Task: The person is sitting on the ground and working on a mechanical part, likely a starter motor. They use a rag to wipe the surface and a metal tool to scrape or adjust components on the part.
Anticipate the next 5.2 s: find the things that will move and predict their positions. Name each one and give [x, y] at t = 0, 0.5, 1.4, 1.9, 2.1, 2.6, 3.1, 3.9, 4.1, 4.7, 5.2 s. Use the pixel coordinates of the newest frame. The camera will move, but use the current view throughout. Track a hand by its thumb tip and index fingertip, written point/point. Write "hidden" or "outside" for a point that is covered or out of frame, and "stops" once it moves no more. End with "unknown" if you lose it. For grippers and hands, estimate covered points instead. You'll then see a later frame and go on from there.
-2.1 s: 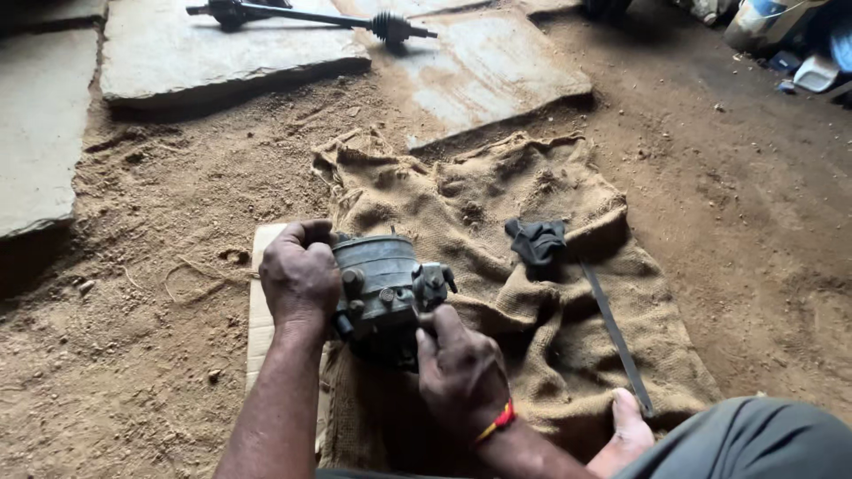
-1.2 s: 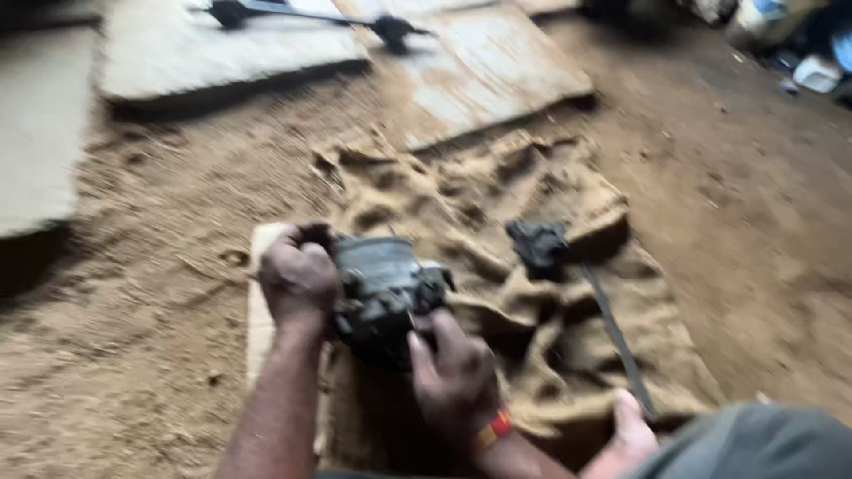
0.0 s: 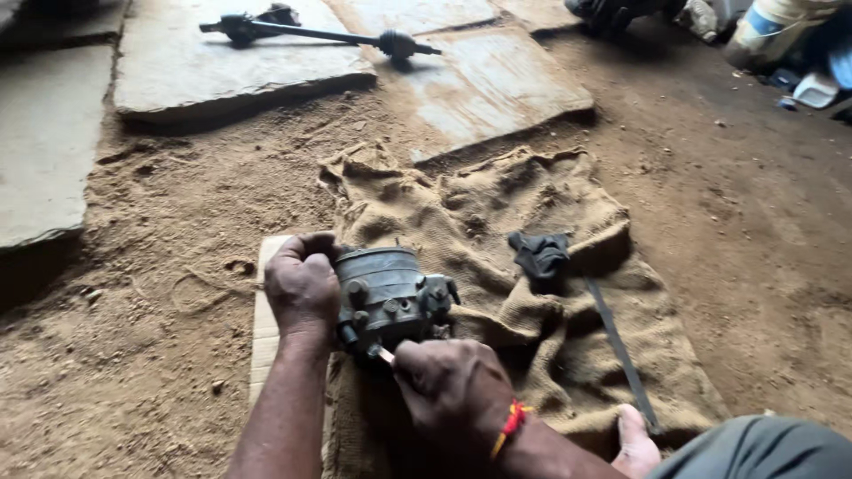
gray cylindrical metal engine part: [386, 301] [393, 285] [388, 284] [382, 282] [389, 292] [373, 301] [389, 295] [383, 281] [399, 301] [373, 326] [371, 306]
small metal scraping tool: [386, 355] [357, 306] [350, 309] [361, 317] [366, 320] [368, 306] [369, 313] [363, 317] [362, 318] hidden hidden
left hand: [310, 260]/[327, 242] [332, 264]/[346, 242] [320, 248]/[333, 235] stops
right hand: [388, 367]/[404, 373] [367, 322]/[384, 330] [365, 331]/[373, 323] [355, 341]/[351, 323] [374, 335]/[378, 329] [375, 308]/[372, 309] [352, 332]/[377, 326] [359, 324]/[362, 321] [341, 327]/[349, 323] [359, 281]/[358, 277] [366, 303]/[364, 288]

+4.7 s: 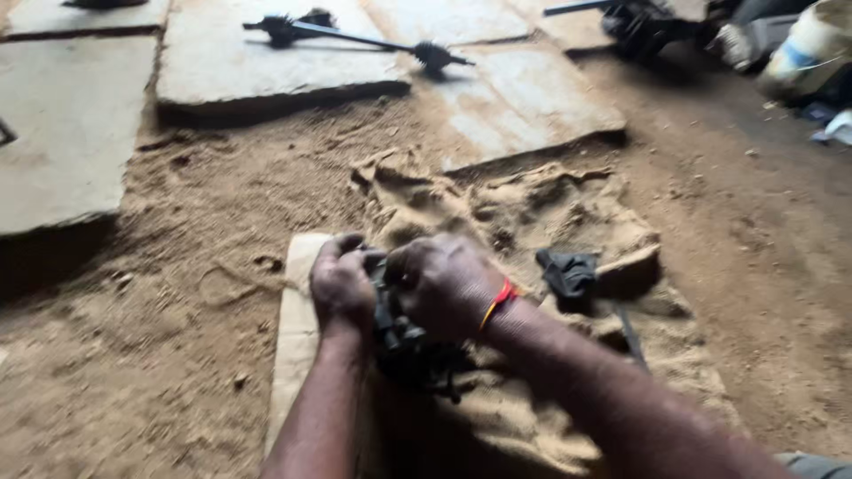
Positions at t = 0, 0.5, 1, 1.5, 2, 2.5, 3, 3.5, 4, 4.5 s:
gray cylindrical metal engine part: [399, 326] [400, 306] [407, 300] [411, 312] [414, 284] [418, 299] [421, 302] stops
small metal scraping tool: hidden hidden hidden [383, 259] [396, 251] [409, 243] [388, 270] [397, 265] [419, 319] [423, 332]
left hand: [355, 254]/[363, 236] [358, 249]/[365, 231] [353, 243]/[360, 228] [354, 248]/[360, 231] [354, 249]/[359, 229] [353, 243]/[359, 230] [351, 245]/[356, 230] [346, 242]/[354, 228] stops
right hand: [398, 280]/[396, 276] [408, 304]/[406, 288] [394, 308]/[402, 299] [403, 254]/[411, 252] [401, 321]/[397, 316] [431, 248]/[426, 247] [390, 251]/[387, 252] [402, 246]/[402, 250] [442, 338]/[445, 343] [445, 360]/[429, 334]

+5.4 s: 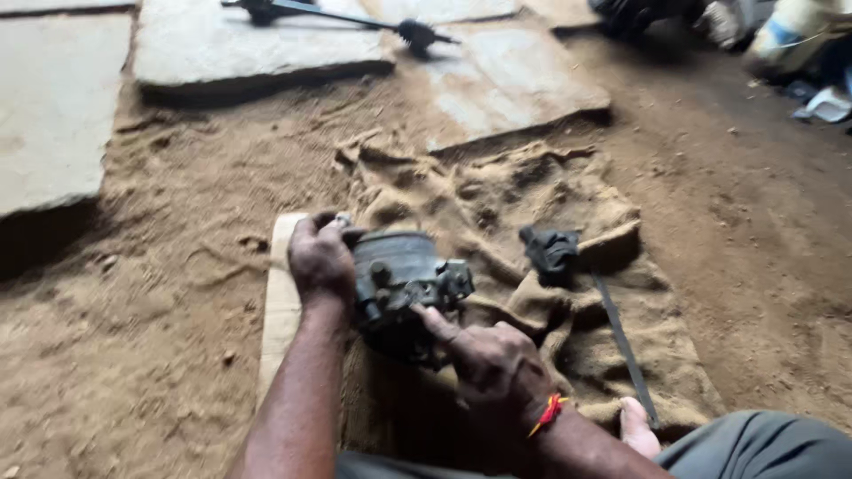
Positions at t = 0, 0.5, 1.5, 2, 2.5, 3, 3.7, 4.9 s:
small metal scraping tool: [418, 309] [420, 292] [422, 323] [426, 287] [442, 359] [466, 342] [459, 314] [476, 311]
right hand: [455, 355]/[415, 306] [436, 336]/[425, 295] [443, 358]/[428, 318] [432, 333]/[431, 291] [455, 378]/[451, 348] [483, 362]/[475, 346] [462, 322]/[454, 317] [476, 321]/[474, 339]

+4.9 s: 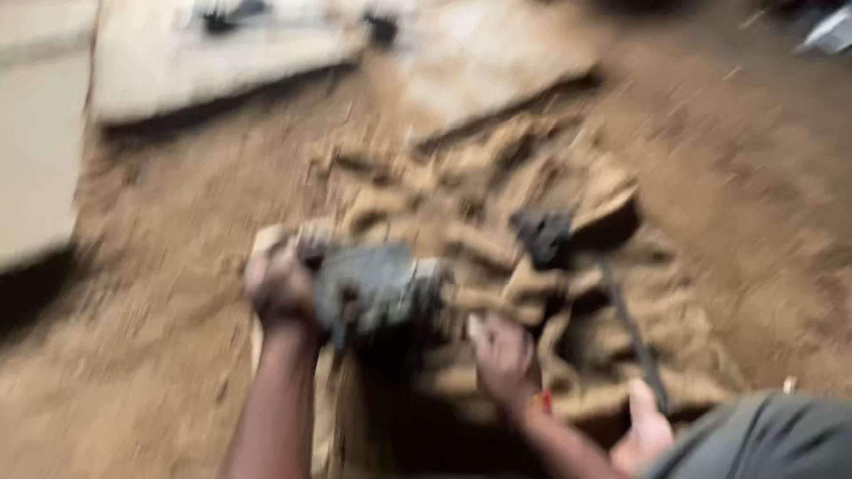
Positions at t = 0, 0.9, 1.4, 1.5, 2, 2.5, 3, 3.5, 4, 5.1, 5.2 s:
gray cylindrical metal engine part: [375, 297] [354, 300] [360, 310] [359, 302] [372, 309] [391, 296] [405, 291] [397, 298] [389, 297] stops
small metal scraping tool: [463, 323] [425, 317] [439, 309] [438, 287] [440, 331] [431, 309] [442, 315] [452, 335] [407, 320] [399, 310] [400, 316]
left hand: [286, 251]/[295, 235] [274, 258]/[280, 238] [276, 261]/[284, 244] [274, 262]/[281, 243] [299, 242]/[287, 237] [405, 236]/[370, 228] [407, 235]/[383, 241] [405, 235]/[380, 246] stops
right hand: [464, 335]/[466, 353] [442, 323]/[442, 336] [449, 305]/[444, 328] [451, 295]/[452, 319] [447, 333]/[458, 346] [435, 299]/[437, 321] [448, 327]/[445, 336] [460, 342]/[465, 352] [411, 325]/[415, 348] [408, 335]/[397, 360] [409, 328]/[397, 354]

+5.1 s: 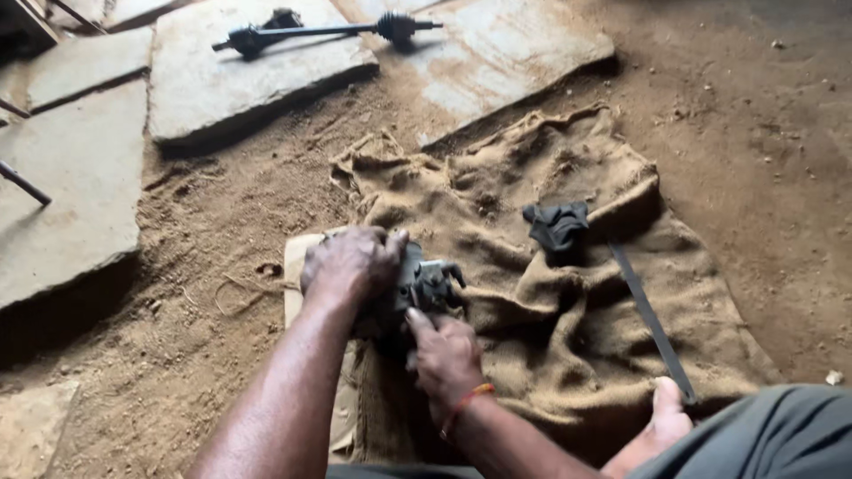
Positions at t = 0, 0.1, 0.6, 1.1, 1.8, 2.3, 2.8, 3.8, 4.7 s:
small metal scraping tool: [411, 305] [412, 311] [419, 302] [428, 323] [395, 339] [414, 326] [413, 318] [409, 293] [375, 354]
right hand: [419, 328]/[411, 351] [420, 322]/[411, 345] [422, 324]/[423, 355] [416, 310]/[415, 339] [404, 353]/[411, 385] [422, 342]/[414, 361] [416, 329]/[413, 348] [416, 323]/[411, 343] [383, 357]/[392, 379]

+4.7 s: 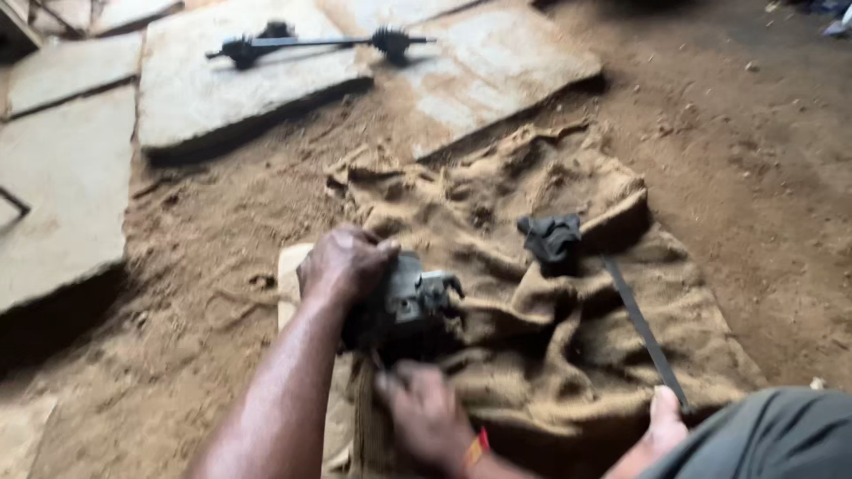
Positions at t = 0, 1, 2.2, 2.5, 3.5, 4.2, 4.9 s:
gray cylindrical metal engine part: [397, 297] [405, 301] [383, 292] [368, 275] [380, 291] [393, 296] [399, 293]
small metal scraping tool: [377, 363] [418, 374] [514, 397] [523, 416] [498, 368] [455, 287] [481, 293]
left hand: [401, 244]/[377, 247] [405, 247]/[378, 250] [319, 231]/[339, 247] [305, 225]/[331, 226] [325, 238]/[339, 242] [374, 255]/[341, 254] [380, 248]/[367, 249]
right hand: [385, 366]/[393, 388] [441, 390]/[453, 394] [538, 401]/[551, 390] [551, 404]/[554, 403] [509, 372]/[517, 355] [471, 293]/[474, 310] [497, 281]/[501, 305]

